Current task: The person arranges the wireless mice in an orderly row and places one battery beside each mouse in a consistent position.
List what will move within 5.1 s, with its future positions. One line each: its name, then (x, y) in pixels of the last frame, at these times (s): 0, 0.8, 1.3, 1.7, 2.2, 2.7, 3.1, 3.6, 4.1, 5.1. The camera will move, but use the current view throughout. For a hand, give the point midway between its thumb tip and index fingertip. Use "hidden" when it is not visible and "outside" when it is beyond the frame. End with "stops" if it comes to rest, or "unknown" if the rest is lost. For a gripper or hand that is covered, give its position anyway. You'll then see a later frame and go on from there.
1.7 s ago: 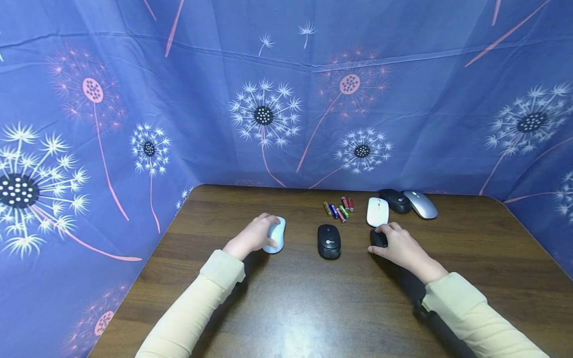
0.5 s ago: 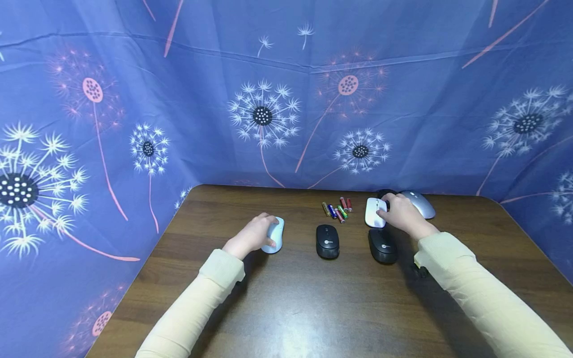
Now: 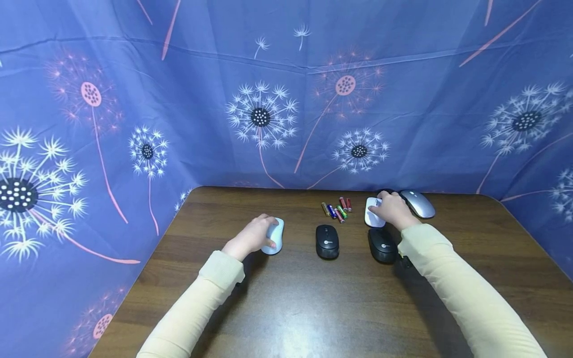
white wireless mouse: (374, 213) (374, 212) (374, 212) (374, 211) (375, 203) (376, 201) (372, 198) (362, 200) (347, 211) (310, 247)
right hand: (383, 202) (377, 205) (377, 206) (377, 204) (378, 197) (377, 194) (373, 191) (361, 192) (346, 204) (306, 242)

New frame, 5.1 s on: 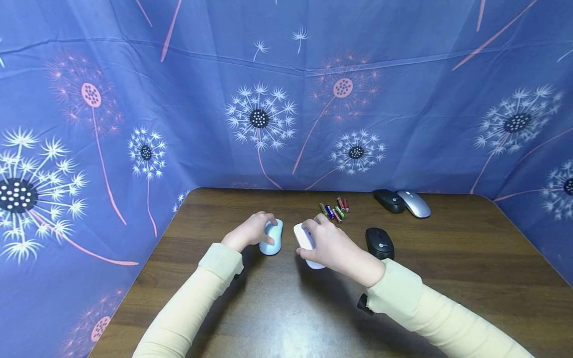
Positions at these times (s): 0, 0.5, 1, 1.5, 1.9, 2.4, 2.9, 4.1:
white wireless mouse: (310, 246) (294, 268) (282, 285) (275, 287) stops
right hand: (305, 241) (289, 265) (277, 282) (271, 286) (269, 288) (268, 289) (274, 300) (273, 305)

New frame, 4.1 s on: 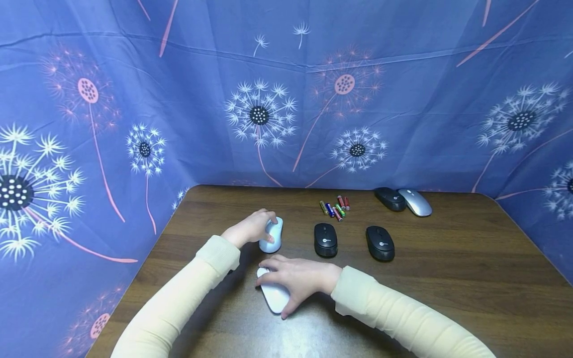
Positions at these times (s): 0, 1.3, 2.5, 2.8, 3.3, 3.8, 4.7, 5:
white wireless mouse: (274, 289) (263, 293) stops
right hand: (273, 304) (258, 306) (256, 301) (257, 299) (257, 298) (268, 290) (318, 235) (339, 217)

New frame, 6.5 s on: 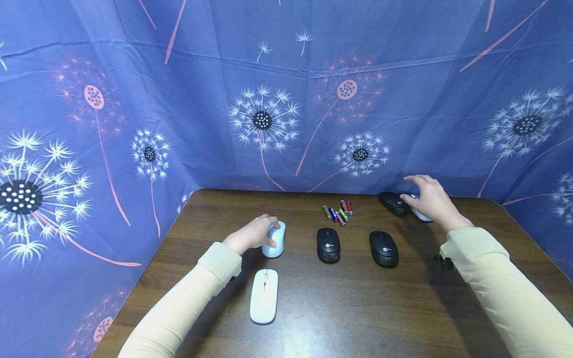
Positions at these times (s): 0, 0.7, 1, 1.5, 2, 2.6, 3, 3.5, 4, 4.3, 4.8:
silver wireless mouse: (419, 208) (418, 205) (418, 206) (418, 207) (417, 207) (420, 206) (422, 204) (425, 202) (428, 200) (428, 197) (421, 199)
right hand: (411, 188) (424, 200) (423, 203) (423, 205) (424, 205) (428, 204) (431, 203) (433, 201) (434, 200) (435, 198) (430, 200)

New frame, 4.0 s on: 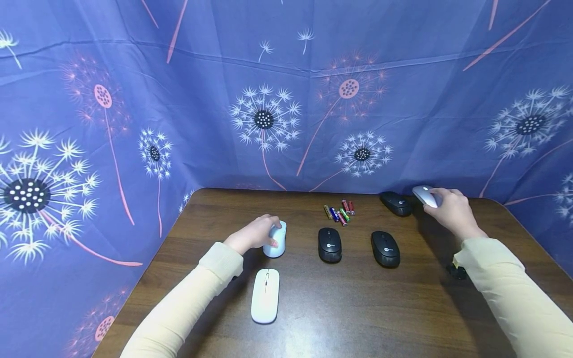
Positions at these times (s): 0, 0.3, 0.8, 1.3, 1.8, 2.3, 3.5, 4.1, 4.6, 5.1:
silver wireless mouse: (431, 200) (431, 197) (424, 199) (414, 206) (400, 219) (382, 237) (345, 279) (339, 288) stops
right hand: (436, 200) (437, 198) (432, 201) (425, 209) (409, 224) (390, 242) (352, 287) (345, 296) (345, 300) (337, 293)

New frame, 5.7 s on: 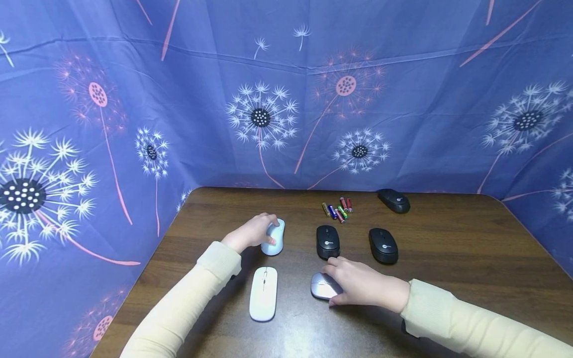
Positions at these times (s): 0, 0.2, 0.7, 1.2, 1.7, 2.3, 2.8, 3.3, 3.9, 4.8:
silver wireless mouse: (336, 288) (335, 289) (336, 292) (337, 297) stops
right hand: (332, 291) (332, 291) (332, 292) (329, 288) (329, 289) (326, 288) (331, 283) (335, 302) (335, 310) (330, 310)

